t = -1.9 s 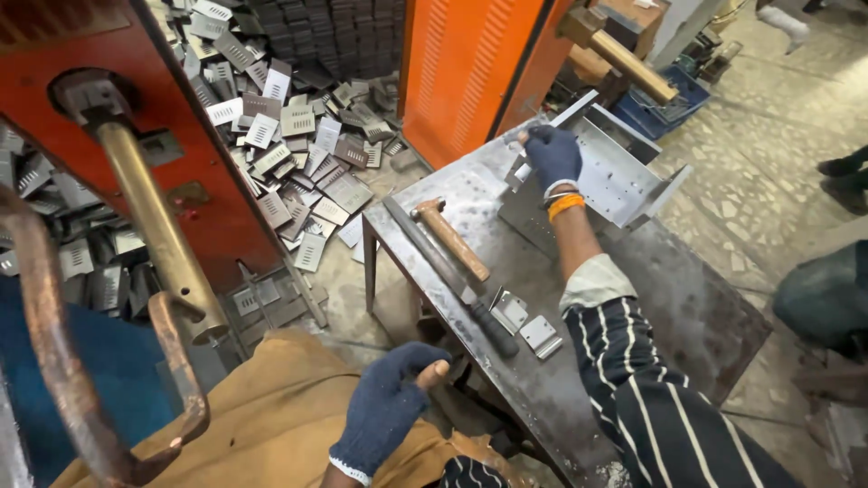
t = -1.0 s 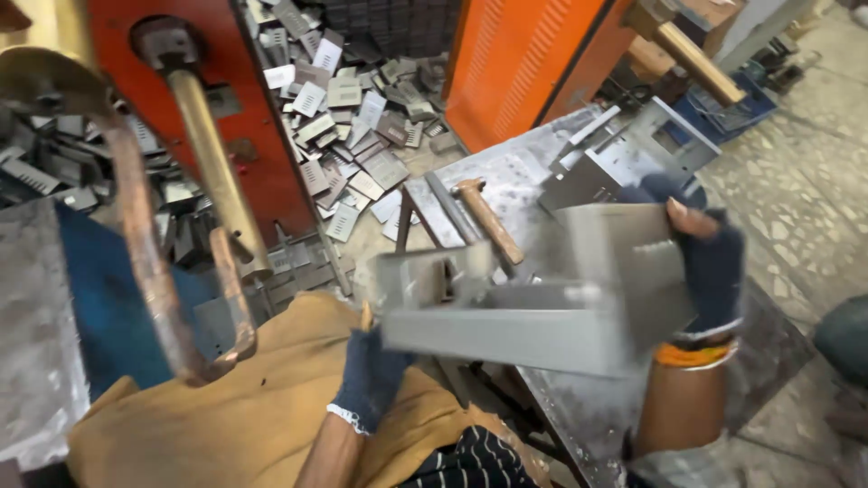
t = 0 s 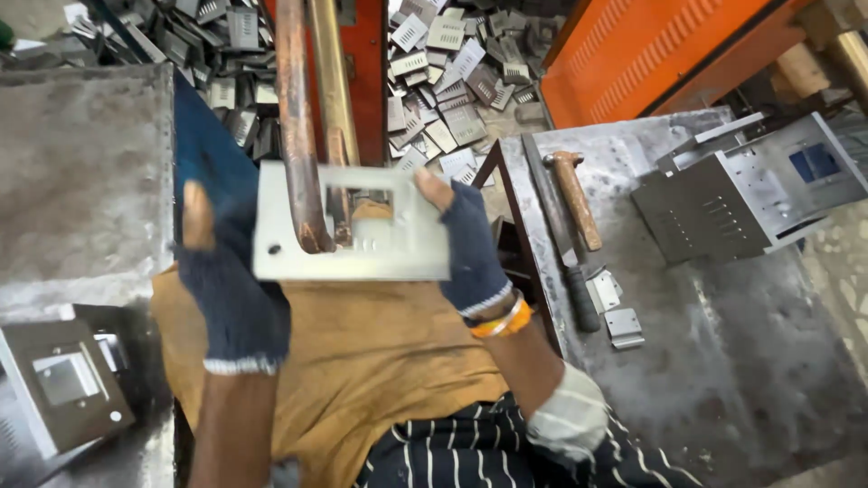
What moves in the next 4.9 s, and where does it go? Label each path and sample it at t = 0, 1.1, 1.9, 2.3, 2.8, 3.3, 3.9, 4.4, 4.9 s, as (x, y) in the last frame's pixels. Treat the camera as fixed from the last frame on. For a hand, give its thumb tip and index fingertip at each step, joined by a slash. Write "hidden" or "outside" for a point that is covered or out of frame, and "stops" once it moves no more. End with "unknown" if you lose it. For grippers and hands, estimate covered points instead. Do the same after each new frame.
grey sheet-metal housing with window: (353, 224) (345, 224) (351, 224) (363, 225) (370, 242) (374, 264) (378, 260) (388, 260) (387, 257)
small bent metal bracket: (604, 289) (610, 262) (607, 251) (600, 248) (456, 253) (371, 268) (370, 261) stops
left hand: (185, 200)/(254, 181) (286, 175)/(262, 148) (273, 152)/(295, 159) (316, 163)/(333, 175) (290, 166)/(291, 166) (315, 185)/(322, 175) (323, 184)/(320, 174) (326, 179)/(335, 172) (307, 173)/(317, 186)
right hand: (426, 178)/(407, 192) (610, 275)/(633, 252) (621, 256)/(634, 253) (656, 221)/(630, 223) (481, 243)/(468, 244) (397, 265)/(377, 255) (373, 254)/(360, 248) (364, 260)/(346, 247) (363, 263)/(351, 255)

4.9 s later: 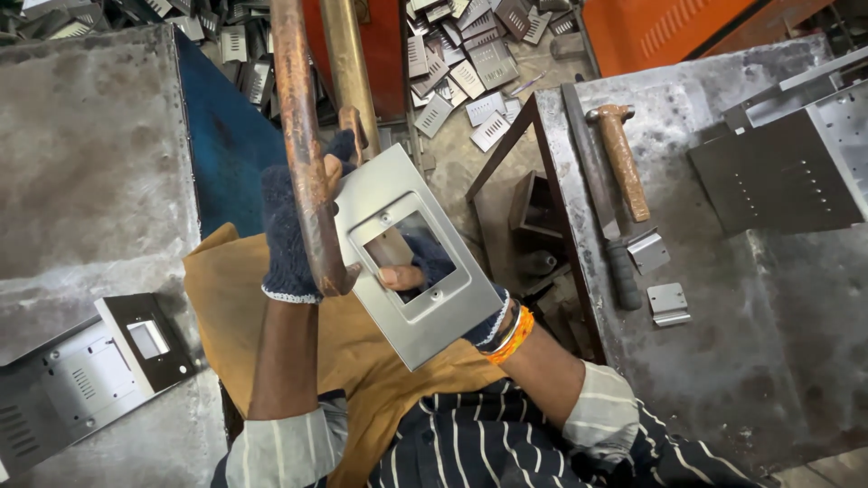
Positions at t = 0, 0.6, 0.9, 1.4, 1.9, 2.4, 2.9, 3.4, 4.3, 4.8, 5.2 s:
grey sheet-metal housing with window: (410, 258) (409, 261) (410, 259) (406, 242) (326, 223) (294, 221) (299, 226) (276, 247) (218, 386) (0, 397) outside
small bent metal bracket: (389, 252) (394, 255) (393, 253) (401, 224) hidden hidden hidden hidden hidden hidden hidden
left hand: (315, 167)/(328, 181) (356, 205)/(330, 177) (338, 198)/(319, 183) (329, 182)/(315, 172) (373, 292)/(290, 186) (359, 276)/(365, 235) (371, 267)/(294, 188) (229, 289)/(250, 192) (148, 338)/(198, 370) (18, 380)/(46, 402) (70, 382)/(43, 391)
right hand: (382, 273)/(369, 258) (388, 277)/(374, 241) (390, 278)/(376, 240) (434, 267)/(417, 245) (420, 189)/(408, 188) (412, 183)/(395, 183) (417, 177)/(402, 173) (426, 190)/(411, 178) (325, 418)/(324, 359) (327, 384)/(312, 345) (313, 377)/(297, 345)

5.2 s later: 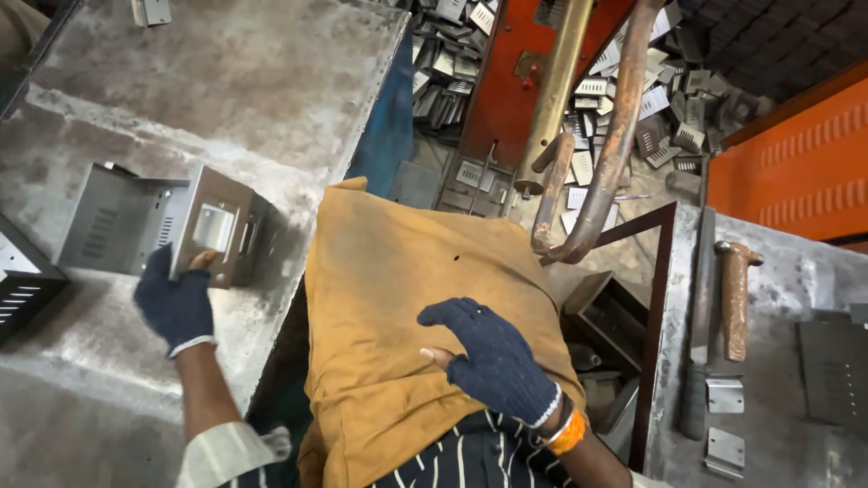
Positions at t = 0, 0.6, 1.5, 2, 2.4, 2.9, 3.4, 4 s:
grey sheet-metal housing with window: (160, 226) hidden hidden hidden (295, 282) (295, 282) hidden hidden
grey sheet-metal housing with window: (835, 373) (835, 373) outside (717, 385) (729, 388) (651, 286) (583, 249) (534, 229)
small bent metal bracket: (726, 396) (726, 396) (726, 396) (726, 396) (726, 396) (726, 396) (726, 396) (720, 379)
left hand: (211, 250)/(189, 246) (566, 341)/(580, 322) (631, 314)/(644, 331) (522, 283)/(549, 301) (454, 287)/(458, 281) (456, 162)/(459, 181) (494, 186)/(489, 177) (479, 213)/(469, 179)
right hand: (428, 354)/(429, 320) (606, 313)/(618, 298) outside (861, 428)/(765, 367) (674, 306)/(634, 309) (633, 271)/(607, 258) (690, 303)/(679, 303) (728, 390)/(779, 406)

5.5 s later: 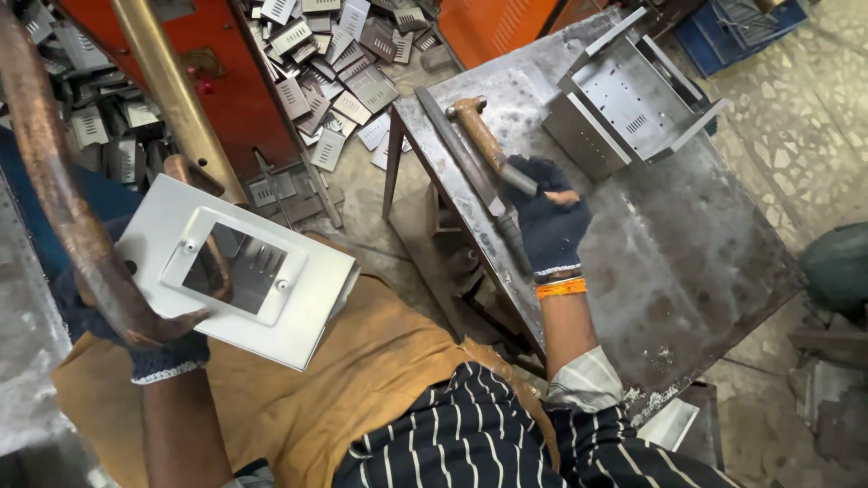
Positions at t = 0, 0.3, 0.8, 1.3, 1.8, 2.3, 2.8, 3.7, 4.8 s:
grey sheet-metal housing with window: (236, 271) (235, 275) (262, 284) (261, 305) (261, 312) (269, 309) (264, 311) (267, 312) (257, 283)
small bent metal bracket: (519, 178) (523, 174) (425, 214) (274, 292) (242, 313) (244, 309) (245, 310) (251, 313) (257, 292)
left hand: (209, 306)/(102, 250) (214, 315)/(109, 254) (194, 264)/(157, 241) (79, 260)/(114, 245) (82, 261)/(139, 265) (164, 255)/(164, 244) (181, 274)/(157, 277) (141, 263)/(163, 271) (109, 286)/(120, 266)
right hand: (544, 189)/(536, 161) (514, 189)/(536, 154) (427, 212)/(437, 207) (300, 279)/(279, 271) (225, 341)/(213, 329) (227, 337)/(219, 326) (228, 342)/(215, 319) (235, 342)/(227, 320) (355, 263)/(316, 268)

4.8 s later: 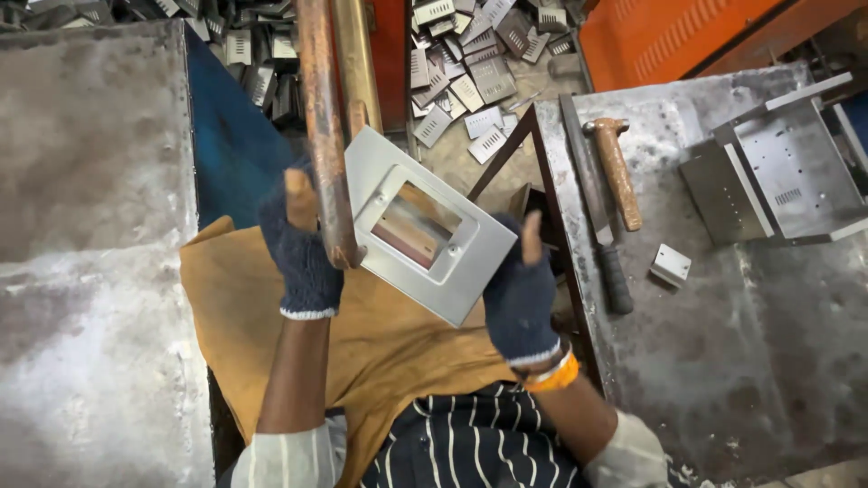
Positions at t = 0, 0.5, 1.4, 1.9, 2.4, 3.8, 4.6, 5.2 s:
grey sheet-metal housing with window: (418, 225) (360, 214) (352, 214) (359, 240) (390, 238) (35, 372) hidden hidden
left hand: (305, 190)/(309, 176) (386, 293)/(360, 214) (372, 278)/(372, 225) (379, 286)/(277, 172) (234, 304)/(275, 202) (144, 379)/(117, 382) (527, 257)/(537, 252) (535, 261)/(537, 257)
right hand: (513, 232)/(471, 227) (416, 208)/(416, 196) (421, 202)/(416, 187) (433, 211)/(429, 198) (466, 220)/(452, 204) (348, 341)/(350, 319) (680, 184)/(701, 170) (706, 164)/(721, 181)

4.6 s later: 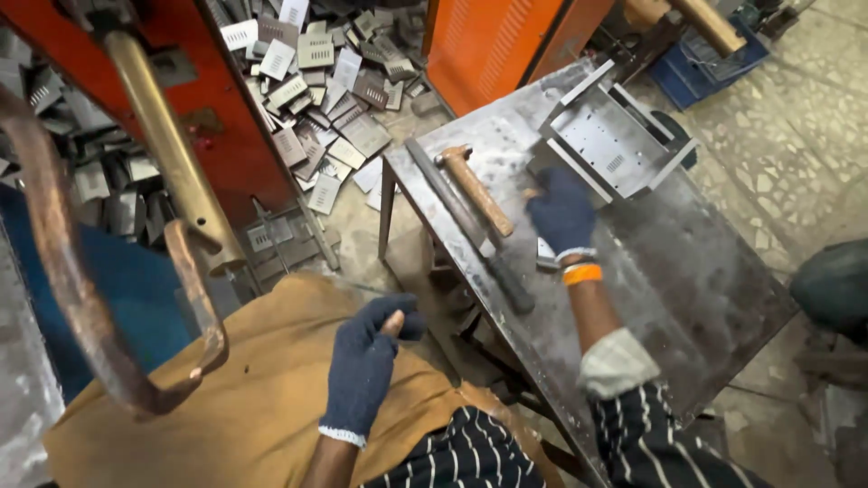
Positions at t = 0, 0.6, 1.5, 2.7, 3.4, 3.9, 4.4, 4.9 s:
grey sheet-metal housing with window: (613, 140) (603, 158) (462, 247) (235, 317) (222, 320) (264, 320) (281, 340) (306, 349)
small bent metal bracket: (547, 253) (547, 253) (547, 253) (547, 253) (527, 231) (460, 198) (300, 312) (234, 373)
left hand: (400, 316)/(411, 306) (412, 315)/(417, 308) (326, 348)/(350, 315) (176, 318)/(149, 302) (209, 361)/(91, 304) (135, 316)/(102, 312) (121, 299)/(134, 332) (149, 297)/(173, 296)
right hand: (524, 197)/(537, 179) (547, 169)/(565, 178) (524, 287)/(509, 233) (455, 258)/(450, 240) (535, 230)/(542, 228) (462, 221)/(457, 207) (304, 327)/(279, 310) (224, 391)/(217, 365)

